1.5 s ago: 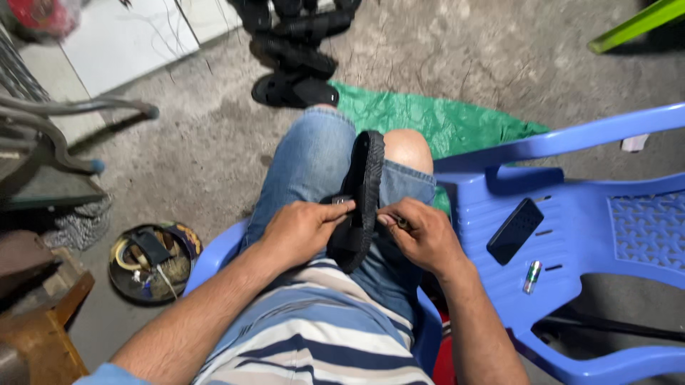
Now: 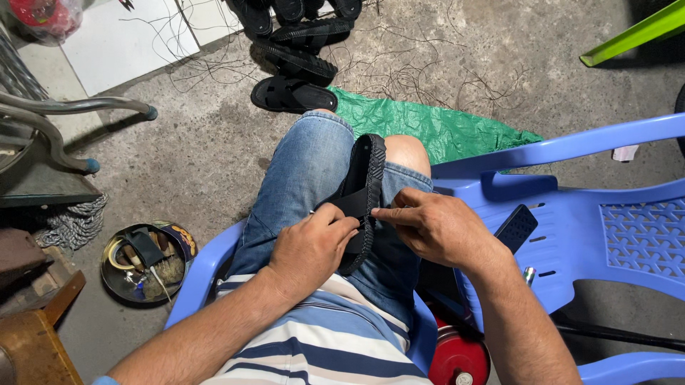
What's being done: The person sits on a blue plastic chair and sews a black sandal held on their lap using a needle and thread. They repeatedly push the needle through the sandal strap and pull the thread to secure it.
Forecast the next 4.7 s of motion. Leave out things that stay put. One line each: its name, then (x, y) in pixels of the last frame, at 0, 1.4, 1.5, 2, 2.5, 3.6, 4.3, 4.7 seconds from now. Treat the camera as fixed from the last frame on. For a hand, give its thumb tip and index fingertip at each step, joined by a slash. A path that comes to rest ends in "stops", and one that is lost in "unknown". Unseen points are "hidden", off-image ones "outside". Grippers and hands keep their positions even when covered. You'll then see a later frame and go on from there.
wooden-handled sewing awl: (383, 215) hidden hidden hidden hidden (416, 242) (407, 235) (373, 226)
left hand: (355, 231)/(355, 227) (365, 228)/(372, 220) (368, 226)/(376, 216) (353, 231)/(343, 211) (356, 225)/(369, 209) (344, 249)/(343, 225) (340, 247)/(345, 223) (341, 229)/(341, 205)
right hand: (398, 223)/(376, 215) (387, 219)/(393, 214) (386, 218)/(392, 212) (385, 211)/(387, 208) (386, 228)/(382, 216) (395, 234)/(396, 225) (384, 229)/(385, 225) (361, 230)/(356, 217)

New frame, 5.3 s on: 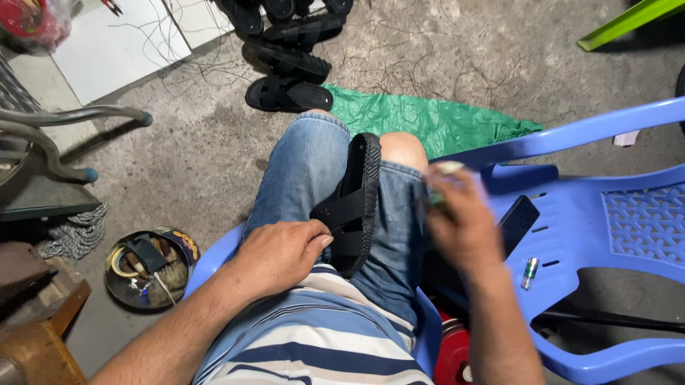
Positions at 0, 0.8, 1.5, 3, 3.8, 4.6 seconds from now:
wooden-handled sewing awl: (443, 176) (408, 230) (442, 251) hidden hidden (409, 224)
left hand: (326, 239)/(327, 237) (345, 242)/(334, 230) (225, 230)/(240, 232) (366, 237)/(361, 180) (366, 232)/(364, 176) (352, 308)/(356, 299)
right hand: (430, 201)/(434, 171) (393, 223)/(379, 213) (427, 254)/(422, 233) (397, 227)/(377, 214) (381, 218)/(385, 213) (391, 246)/(388, 236)

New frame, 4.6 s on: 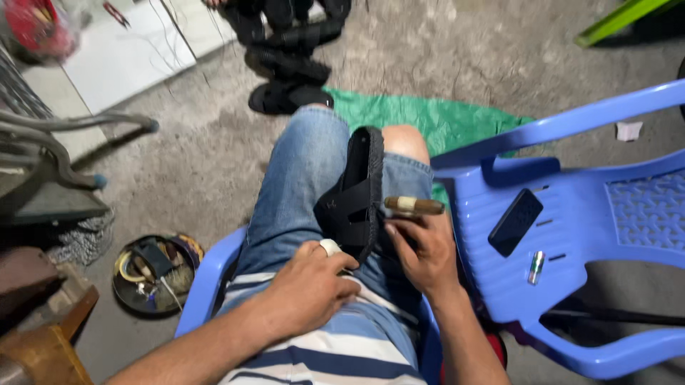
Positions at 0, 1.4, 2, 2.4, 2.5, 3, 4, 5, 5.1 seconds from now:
left hand: (354, 290)/(358, 281) (353, 207)/(357, 197) (356, 214)/(340, 205) (357, 214)/(346, 211) (354, 215)/(343, 211) (353, 216)/(347, 210) (228, 245)/(236, 245) (374, 198)/(377, 191) (374, 199)/(375, 192)
right hand: (391, 227)/(388, 217) (386, 201)/(385, 192) (382, 192)/(387, 192) (381, 202)/(384, 200) (385, 205)/(383, 202) (404, 221)/(386, 204) (389, 200)/(389, 192) (384, 202)/(385, 197) (385, 201)/(385, 198)

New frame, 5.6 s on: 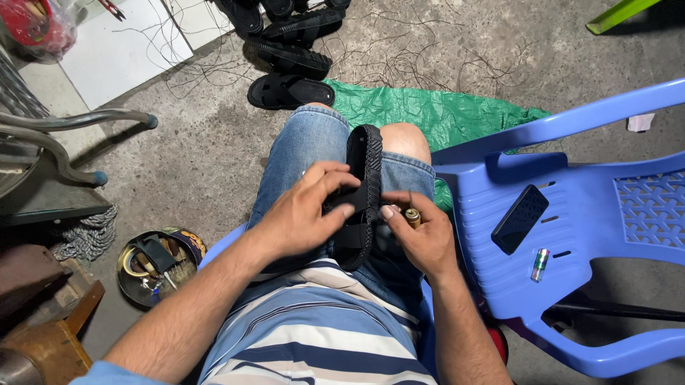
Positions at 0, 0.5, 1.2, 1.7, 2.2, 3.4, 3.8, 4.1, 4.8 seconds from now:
wooden-handled sewing awl: (412, 215) (408, 211) (408, 210) (405, 213) (416, 209) (418, 219) (398, 233) (368, 223) (387, 213)
thin black thread: hidden hidden hidden hidden hidden hidden hidden (352, 225) (437, 184)
left hand: (349, 210)/(358, 185) (354, 216)/(366, 181) (356, 212)/(365, 187) (367, 205)/(363, 190) (354, 198)/(359, 188) (356, 206)/(357, 182) (337, 208)/(349, 177) (337, 204)/(348, 180) (336, 213)/(338, 186)
right hand: (386, 210)/(386, 197) (384, 209)/(381, 207) (384, 210)/(382, 207) (381, 214)/(379, 211) (390, 208)/(385, 207) (387, 214)/(397, 236) (380, 235)/(364, 226) (375, 227)/(355, 221) outside/(660, 99)

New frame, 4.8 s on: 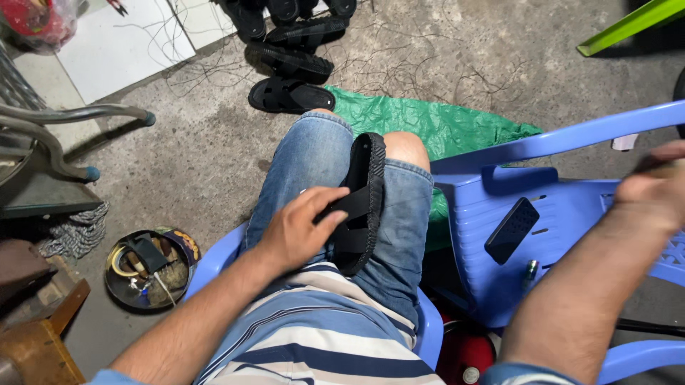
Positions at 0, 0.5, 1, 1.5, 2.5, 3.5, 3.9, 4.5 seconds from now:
wooden-handled sewing awl: (391, 220) (404, 213) (410, 212) (412, 218) (426, 221) (431, 214) (462, 255) (398, 203)
thin black thread: (442, 193) (510, 165) (522, 163) (509, 163) (489, 160) (482, 149) hidden hidden
left hand: (342, 217)/(345, 191) (325, 248)/(323, 225) (324, 343)/(325, 360) (333, 244)/(330, 242) (337, 181)/(341, 182) (304, 176)/(299, 170) unknown
right hand: (679, 126)/(649, 122) (385, 209)/(387, 205) (390, 205)/(394, 209) (383, 211)/(382, 208) (398, 209)/(398, 206) (406, 201)/(406, 199) (444, 255)/(442, 240) (398, 218)/(385, 208)

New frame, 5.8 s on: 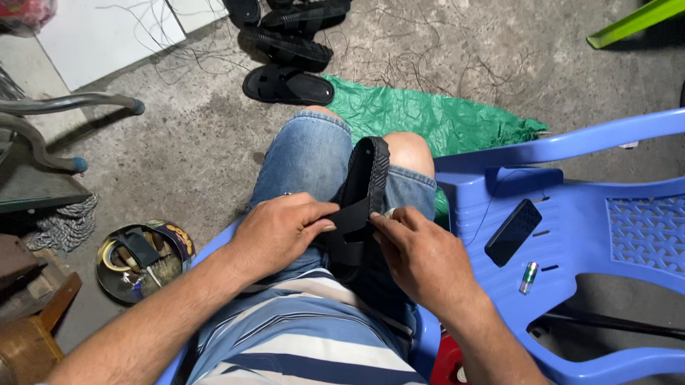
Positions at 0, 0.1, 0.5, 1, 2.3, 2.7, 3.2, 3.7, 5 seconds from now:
wooden-handled sewing awl: (390, 216) (392, 215) (396, 218) (401, 220) (474, 222) (417, 237) (412, 245) (536, 220) (425, 238)
thin black thread: (482, 209) (483, 206) (482, 214) (327, 202) (424, 213) (496, 212) (490, 216) hidden (358, 188)
left hand: (330, 223)/(337, 209) (321, 223)/(328, 215) (332, 227)/(336, 226) (309, 195)/(311, 200) (344, 202)/(384, 197) (379, 218)/(384, 216) (361, 242)/(364, 236) (323, 232)/(344, 215) (338, 177)/(363, 168)
right hand: (379, 232)/(373, 219) (383, 233)/(376, 220) (388, 234)/(380, 221) (389, 237)/(383, 221) (464, 250)/(446, 209) (402, 234)/(404, 202) (394, 238)/(394, 234) (517, 223)/(526, 213) (395, 224)/(393, 222)

